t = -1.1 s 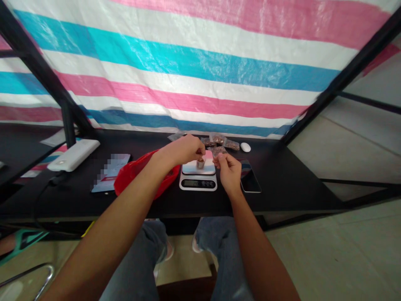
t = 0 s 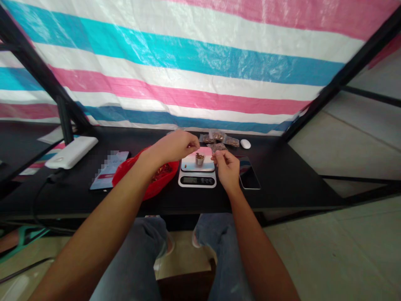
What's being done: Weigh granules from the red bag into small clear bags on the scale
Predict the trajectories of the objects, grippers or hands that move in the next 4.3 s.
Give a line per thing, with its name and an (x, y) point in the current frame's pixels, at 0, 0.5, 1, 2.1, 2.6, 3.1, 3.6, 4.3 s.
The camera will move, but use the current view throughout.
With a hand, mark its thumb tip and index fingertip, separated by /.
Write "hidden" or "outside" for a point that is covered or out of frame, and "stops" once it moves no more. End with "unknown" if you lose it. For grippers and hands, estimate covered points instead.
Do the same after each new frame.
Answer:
red plastic bag of granules: (150, 174) (150, 174) (150, 174) (147, 166) (145, 161) (150, 162) (143, 168) (145, 168)
left hand: (196, 149)/(197, 152) (183, 166)/(183, 166) (198, 150)/(198, 152) (155, 149)/(152, 139) (134, 155)/(145, 140) (135, 157)/(149, 143) (129, 160)/(136, 153) (160, 174)/(162, 168)
right hand: (216, 150)/(212, 159) (216, 151)/(212, 159) (216, 150)/(212, 159) (158, 193)/(149, 190) (157, 189)/(151, 189) (150, 178)/(155, 168) (157, 173)/(157, 175) (164, 171)/(160, 172)

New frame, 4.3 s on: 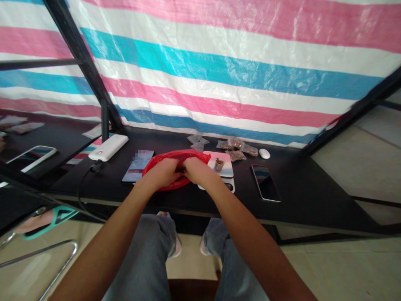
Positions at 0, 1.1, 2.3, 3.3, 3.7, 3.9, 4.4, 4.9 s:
left hand: (182, 175)/(184, 169) (181, 172)/(182, 173) (180, 171)/(182, 173) (184, 168)/(183, 169) (216, 164)/(216, 165) (221, 158)/(223, 161) stops
right hand: (185, 172)/(182, 173) (186, 162)/(182, 166) (220, 159)/(215, 155) (229, 160)/(225, 161) (229, 160)/(226, 162) (230, 159)/(228, 157) (226, 160)/(222, 158) (227, 159)/(223, 158)

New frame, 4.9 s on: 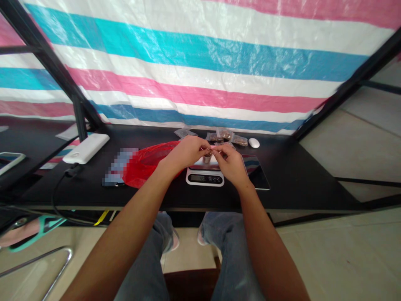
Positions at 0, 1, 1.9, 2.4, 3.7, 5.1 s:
red plastic bag of granules: (149, 164) (149, 164) (149, 164) (149, 164) (163, 165) (155, 165)
small clear plastic cup: (207, 158) (207, 158) (207, 158) (207, 158) (208, 157) (177, 162)
left hand: (207, 151)/(211, 153) (210, 152)/(215, 152) (204, 147)/(213, 148) (186, 137)/(192, 136) (142, 168)/(132, 156) (173, 179)/(166, 165)
right hand: (214, 151)/(210, 151) (215, 152)/(212, 151) (221, 152)/(218, 151) (216, 154)/(214, 156) (206, 159)/(210, 145) (174, 162)/(166, 154)

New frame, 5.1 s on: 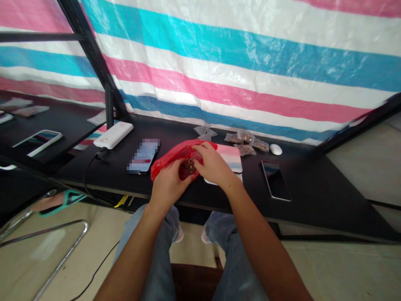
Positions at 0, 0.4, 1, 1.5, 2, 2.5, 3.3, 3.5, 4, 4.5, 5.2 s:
red plastic bag of granules: (179, 159) (181, 159) (181, 153) (183, 153) (183, 148) stops
small clear plastic cup: (197, 159) (222, 152) (231, 159) stops
small clear zip bag: (246, 150) (246, 150) (245, 148) (245, 147) (256, 144) (219, 160) (204, 162) (204, 163) (206, 163) (210, 165) (207, 165)
left hand: (192, 175)/(186, 160) (196, 175)/(192, 165) (195, 164)/(196, 165) (195, 167)/(199, 165) (195, 164)/(199, 163) (214, 153)/(210, 158) (211, 163)/(202, 166) (212, 165)/(203, 168) (208, 161)/(203, 164) (212, 163)/(208, 169) (217, 177)/(213, 155)
right hand: (195, 158)/(188, 149) (216, 153)/(216, 141) (230, 158)/(234, 151) (245, 154)/(237, 147) (263, 135)/(261, 137) (216, 149)/(214, 146) (204, 156)/(202, 161) (205, 158)/(204, 163) (208, 161)/(210, 164) (210, 161)/(210, 171) (213, 162)/(216, 173)

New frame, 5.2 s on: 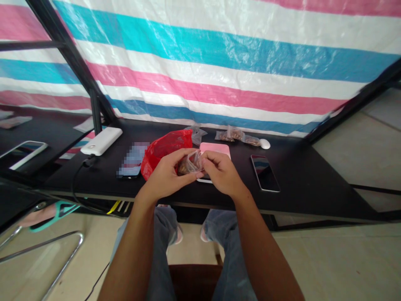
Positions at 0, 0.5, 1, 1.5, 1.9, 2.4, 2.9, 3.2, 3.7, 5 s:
red plastic bag of granules: (164, 150) (164, 150) (164, 150) (164, 150) (165, 163) (166, 164) (168, 160) (168, 160) (168, 160) hidden
small clear zip bag: (191, 163) (172, 150) (174, 149) (175, 153) (174, 154) (172, 154) (181, 157) (238, 131) (226, 142) (226, 142)
left hand: (203, 174)/(200, 153) (176, 153)/(171, 146) (171, 153)/(169, 145) (172, 156)/(170, 148) (172, 149)/(170, 149) (172, 149)/(169, 148) (189, 167)/(187, 152) (167, 166)/(171, 151) (158, 162)/(174, 154) unknown
right hand: (199, 160)/(203, 170) (243, 138)/(237, 151) (228, 143)/(225, 156) (208, 151)/(207, 159) (181, 175)/(172, 166) (184, 165)/(182, 164) (189, 160)/(188, 162) (250, 137)/(246, 138) (210, 144)/(207, 141) unknown

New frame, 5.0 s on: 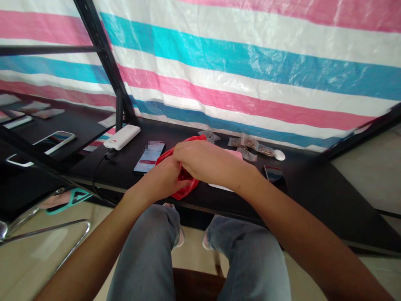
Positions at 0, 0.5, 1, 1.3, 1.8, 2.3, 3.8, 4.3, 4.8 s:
red plastic bag of granules: hidden hidden (187, 169) (190, 169) (188, 164) (188, 161) (184, 161) stops
small clear zip bag: (250, 142) (250, 142) (250, 142) (250, 142) (250, 142) (250, 142) (234, 163) (212, 179) (214, 176)

